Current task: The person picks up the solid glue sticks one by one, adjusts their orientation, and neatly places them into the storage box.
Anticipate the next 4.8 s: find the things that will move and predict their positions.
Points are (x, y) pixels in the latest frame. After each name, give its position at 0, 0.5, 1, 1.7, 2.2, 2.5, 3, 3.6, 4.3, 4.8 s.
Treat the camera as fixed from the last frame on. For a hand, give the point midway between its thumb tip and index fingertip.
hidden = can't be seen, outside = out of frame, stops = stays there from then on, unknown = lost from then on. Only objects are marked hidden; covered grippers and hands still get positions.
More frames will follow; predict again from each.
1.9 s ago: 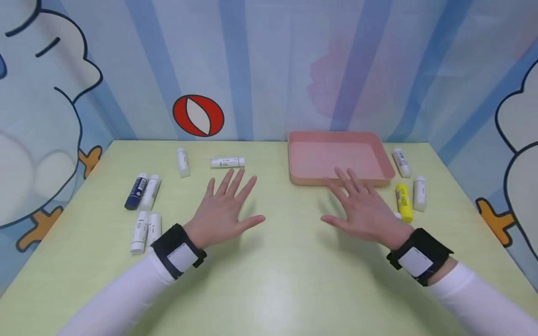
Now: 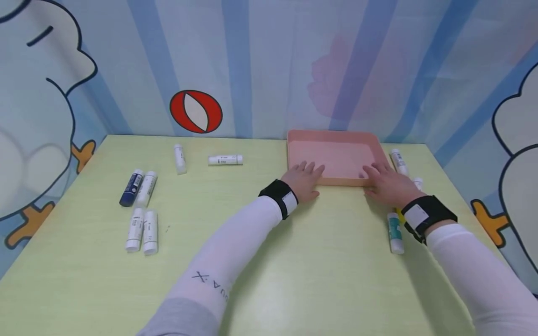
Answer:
pink plastic tray: (336, 157) (336, 157) (332, 159) (315, 169) (306, 179) (301, 187) (293, 197) (289, 207) stops
left hand: (317, 179) (310, 179) (303, 180) (284, 191) (274, 202) (267, 213) (259, 227) (252, 238) (248, 203) (236, 197)
right hand: (356, 178) (362, 183) (355, 177) (340, 196) (335, 208) (331, 217) (325, 228) (323, 240) stops

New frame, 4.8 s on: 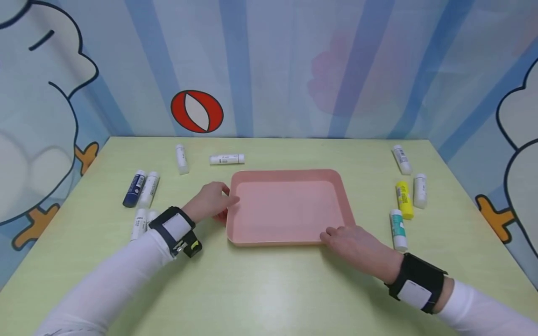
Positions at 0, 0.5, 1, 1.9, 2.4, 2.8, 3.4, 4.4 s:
green and white glue stick: (398, 230) (398, 230) (398, 230) (398, 230) (398, 230) (398, 229) (381, 202) (307, 188)
left hand: (237, 196) (234, 201) (233, 203) (233, 203) (233, 203) (233, 204) (234, 198) (276, 188)
right hand: (327, 239) (327, 239) (325, 239) (386, 214) (386, 221) (384, 221) (368, 192) (310, 179)

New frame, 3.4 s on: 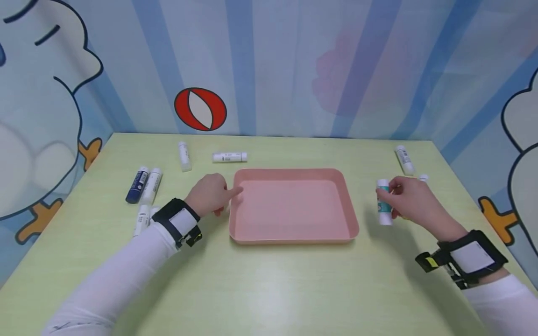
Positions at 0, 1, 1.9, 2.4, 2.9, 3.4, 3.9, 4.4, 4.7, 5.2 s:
green and white glue stick: (384, 202) (310, 186) (297, 194) (296, 205) (294, 207) (296, 182) (278, 185) (262, 197) (253, 200) (249, 204)
left hand: (236, 196) (279, 186) (282, 195) (280, 202) (279, 204) (240, 178) (238, 195) stops
right hand: (371, 191) (313, 178) (301, 189) (293, 206) (292, 210) (293, 187) (275, 186) (262, 196) (255, 197) (249, 201)

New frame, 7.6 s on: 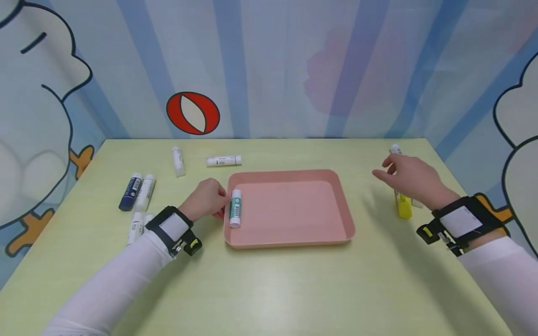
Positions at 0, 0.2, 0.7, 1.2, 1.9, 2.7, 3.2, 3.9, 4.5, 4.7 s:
yellow glue stick: (403, 201) (403, 201) (403, 201) (398, 199) (396, 197) (360, 175) (314, 194) (297, 206) (288, 191) (285, 181)
left hand: (233, 200) (233, 200) (233, 200) (233, 200) (233, 200) (239, 177) (268, 189) (280, 202) (282, 197) (284, 190)
right hand: (368, 172) (384, 177) (393, 196) (387, 203) (386, 203) (355, 182) (314, 198) (296, 208) (296, 184) (303, 164)

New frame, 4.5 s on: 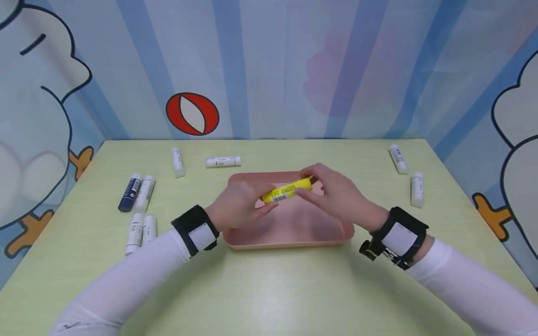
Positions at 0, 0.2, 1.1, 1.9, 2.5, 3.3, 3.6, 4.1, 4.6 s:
yellow glue stick: (287, 191) (284, 182) (289, 183) (295, 183) (283, 191) (253, 205) (252, 207) (249, 208) (246, 209)
left hand: (281, 198) (283, 190) (283, 196) (247, 188) (234, 193) (235, 196) stops
right hand: (295, 185) (302, 165) (292, 171) (298, 168) (284, 177) (252, 188) (249, 192) (249, 195) (246, 195)

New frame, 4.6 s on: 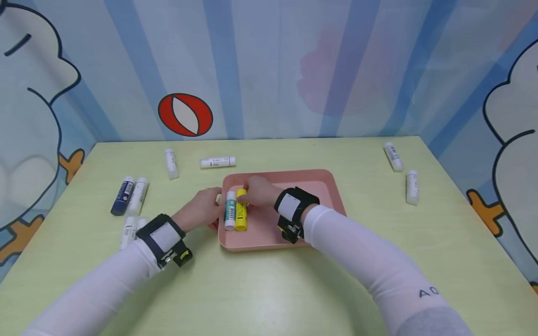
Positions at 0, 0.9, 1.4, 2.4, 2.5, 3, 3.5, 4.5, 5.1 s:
white glue stick: (412, 187) (412, 187) (412, 187) (412, 187) (412, 187) (412, 187) (411, 188) (367, 169) (316, 189)
right hand: (242, 196) (262, 201) (315, 175) (396, 170) (399, 172) (399, 187) (397, 189) (358, 173) (312, 192)

